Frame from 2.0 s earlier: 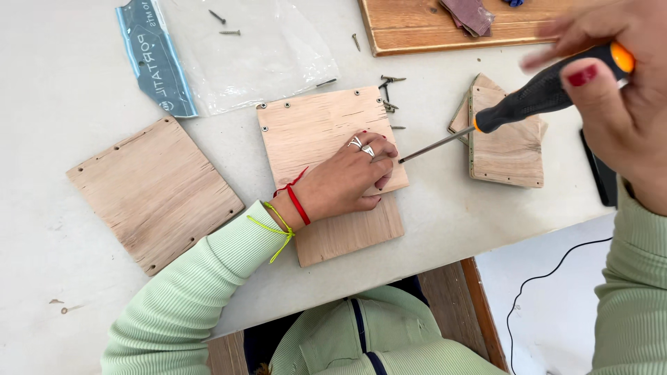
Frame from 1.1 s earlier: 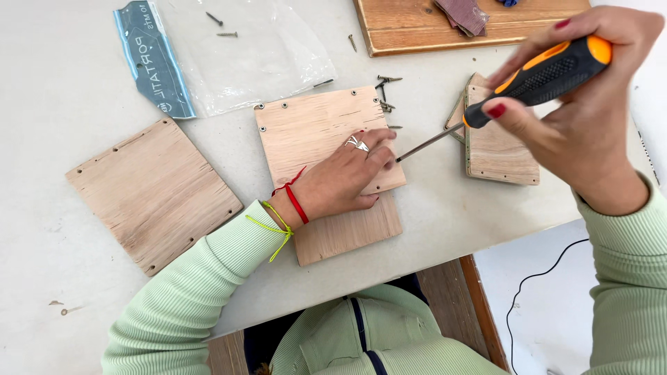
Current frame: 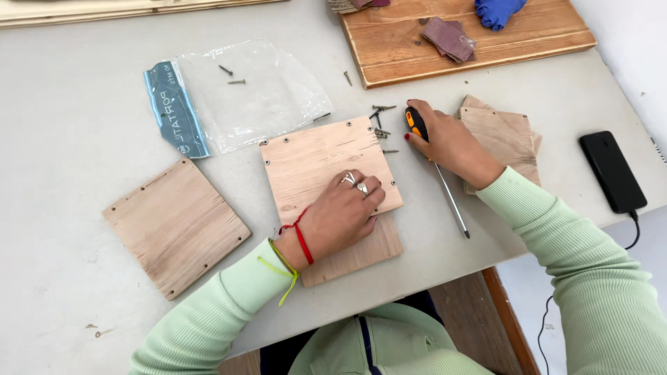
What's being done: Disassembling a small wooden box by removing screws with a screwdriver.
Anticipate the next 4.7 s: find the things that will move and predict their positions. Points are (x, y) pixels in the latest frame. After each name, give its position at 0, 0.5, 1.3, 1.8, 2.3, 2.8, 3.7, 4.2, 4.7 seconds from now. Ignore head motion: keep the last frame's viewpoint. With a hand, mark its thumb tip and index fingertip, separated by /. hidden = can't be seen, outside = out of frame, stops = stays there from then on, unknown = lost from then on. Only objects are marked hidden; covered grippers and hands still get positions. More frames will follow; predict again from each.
black and orange screwdriver: (431, 158) (428, 169) (428, 169) (428, 169) (428, 169) (428, 169) (426, 164) (469, 122) (466, 149)
small metal screw: hidden hidden (379, 129) (383, 116) (381, 201) (372, 208) (378, 210) stops
left hand: (371, 220)/(376, 199) (340, 229)/(355, 214) (337, 219)/(338, 223) (355, 219)/(344, 216) (358, 211)/(354, 207) (359, 213)/(363, 206) (371, 215)/(369, 211) (373, 209)/(372, 210) (373, 207)/(372, 208)
right hand: (410, 137)/(411, 106) (382, 128)/(379, 129) (390, 127)/(383, 126) (390, 121)/(385, 121) (388, 201)/(383, 195) (379, 208)/(373, 207) (403, 145)/(421, 120) (462, 99)/(468, 76) (476, 137)/(506, 102)

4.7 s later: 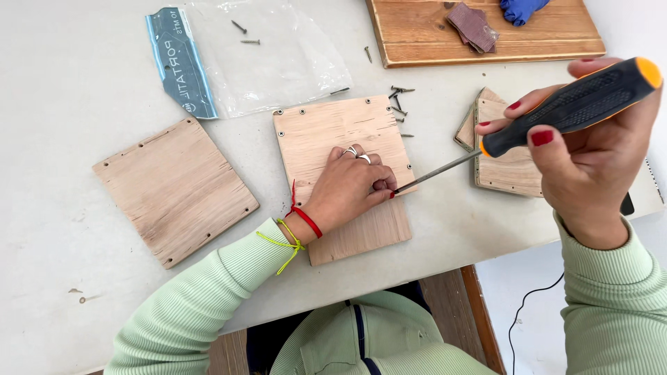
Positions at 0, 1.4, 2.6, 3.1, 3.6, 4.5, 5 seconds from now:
black and orange screwdriver: (521, 132) (501, 111) (502, 149) (510, 167) (500, 151) (501, 148) (499, 156)
left hand: (390, 190)/(388, 191) (389, 189)/(389, 194) (380, 182)/(387, 188) (381, 183)/(389, 184) (378, 190)/(392, 178) (363, 206)/(393, 169) (328, 174)/(337, 148)
right hand: (539, 119)/(582, 84) (514, 91)/(551, 52) (547, 155)/(557, 75) (535, 158)/(563, 139) (539, 156)/(550, 96) (522, 164)/(554, 94) (488, 157)/(560, 105)

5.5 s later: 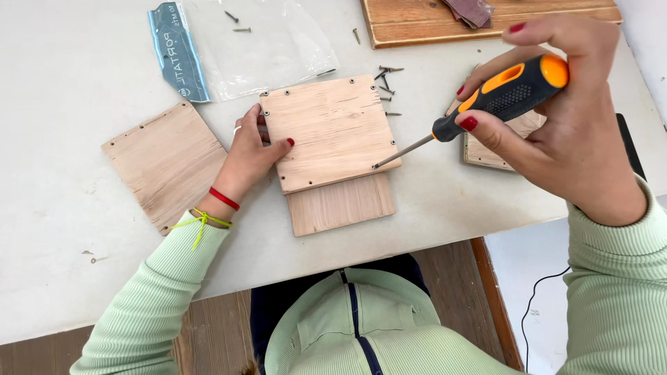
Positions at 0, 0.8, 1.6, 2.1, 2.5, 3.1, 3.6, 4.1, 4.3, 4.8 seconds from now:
black and orange screwdriver: (467, 119) (487, 119) (460, 108) (452, 104) (451, 100) (466, 126) (470, 141) (477, 134) (462, 130) (474, 138)
small wooden box: (331, 147) (341, 145) (331, 133) (329, 133) (335, 138) (346, 153) stops
left hand: (291, 141)/(264, 104) (297, 128)/(268, 84) (282, 123)/(268, 89) (280, 121)/(265, 87) (286, 125)/(272, 93) (304, 141)/(290, 109) (305, 141)/(293, 111) (309, 147)/(286, 107) (310, 150)/(283, 109) (309, 150)/(283, 112)
right hand: (461, 113)/(519, 51) (501, 130)/(540, 65) (462, 125)/(504, 43) (465, 115)/(482, 40) (477, 96)/(498, 35) (459, 141)/(501, 76) (479, 152)/(503, 87) (457, 138)/(531, 77) (450, 133)/(504, 72) (453, 145)/(510, 97)

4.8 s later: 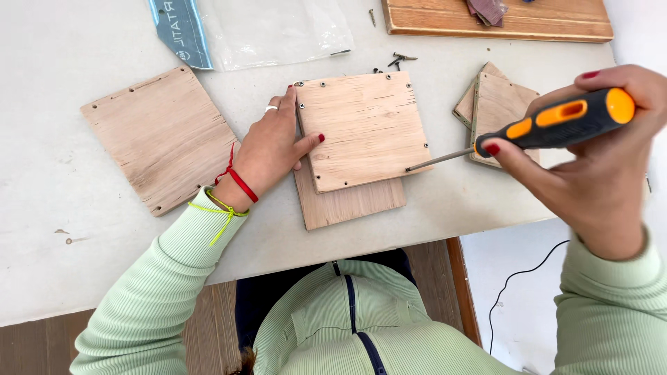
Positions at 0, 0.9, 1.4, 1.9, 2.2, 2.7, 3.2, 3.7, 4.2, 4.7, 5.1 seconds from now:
black and orange screwdriver: (515, 136) (455, 106) (444, 109) (444, 109) (444, 109) (444, 109) (443, 108) (518, 41) (464, 120) (444, 112) (441, 103)
small metal screw: (407, 58) (407, 58) (407, 58) (397, 40) (357, 162) (346, 178) (346, 179) stops
left hand: (321, 134)/(294, 91) (320, 135)/(289, 90) (322, 137)/(292, 93) (321, 141)/(292, 87) (325, 148)/(331, 140) (337, 172)/(345, 171) (339, 189)/(347, 174) (336, 196)/(347, 173) (348, 184)/(346, 182) stops
right hand: (492, 142)/(571, 97) (433, 67)/(458, 46) (421, 48)/(428, 35) (398, 51)/(391, 47) (366, 159)/(362, 151) (351, 180)/(359, 179) (429, 79)/(453, 55) (525, 24)/outside (480, 108)/(526, 72) (455, 101)/(493, 55) (454, 97)/(481, 40)

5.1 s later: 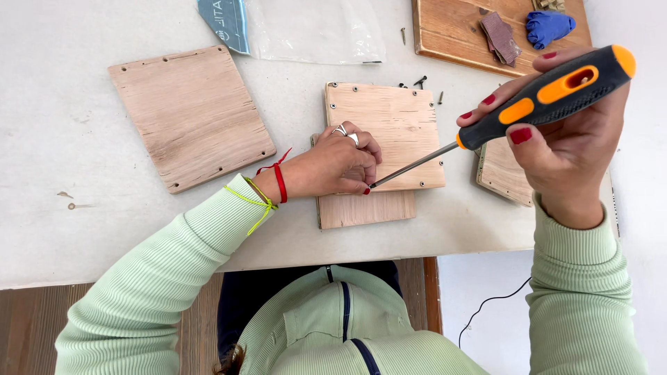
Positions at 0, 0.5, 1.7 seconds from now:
black and orange screwdriver: (498, 124) (489, 158) (497, 166)
right hand: (517, 120)/(551, 72) (516, 184)/(512, 130) (520, 203)/(568, 118)

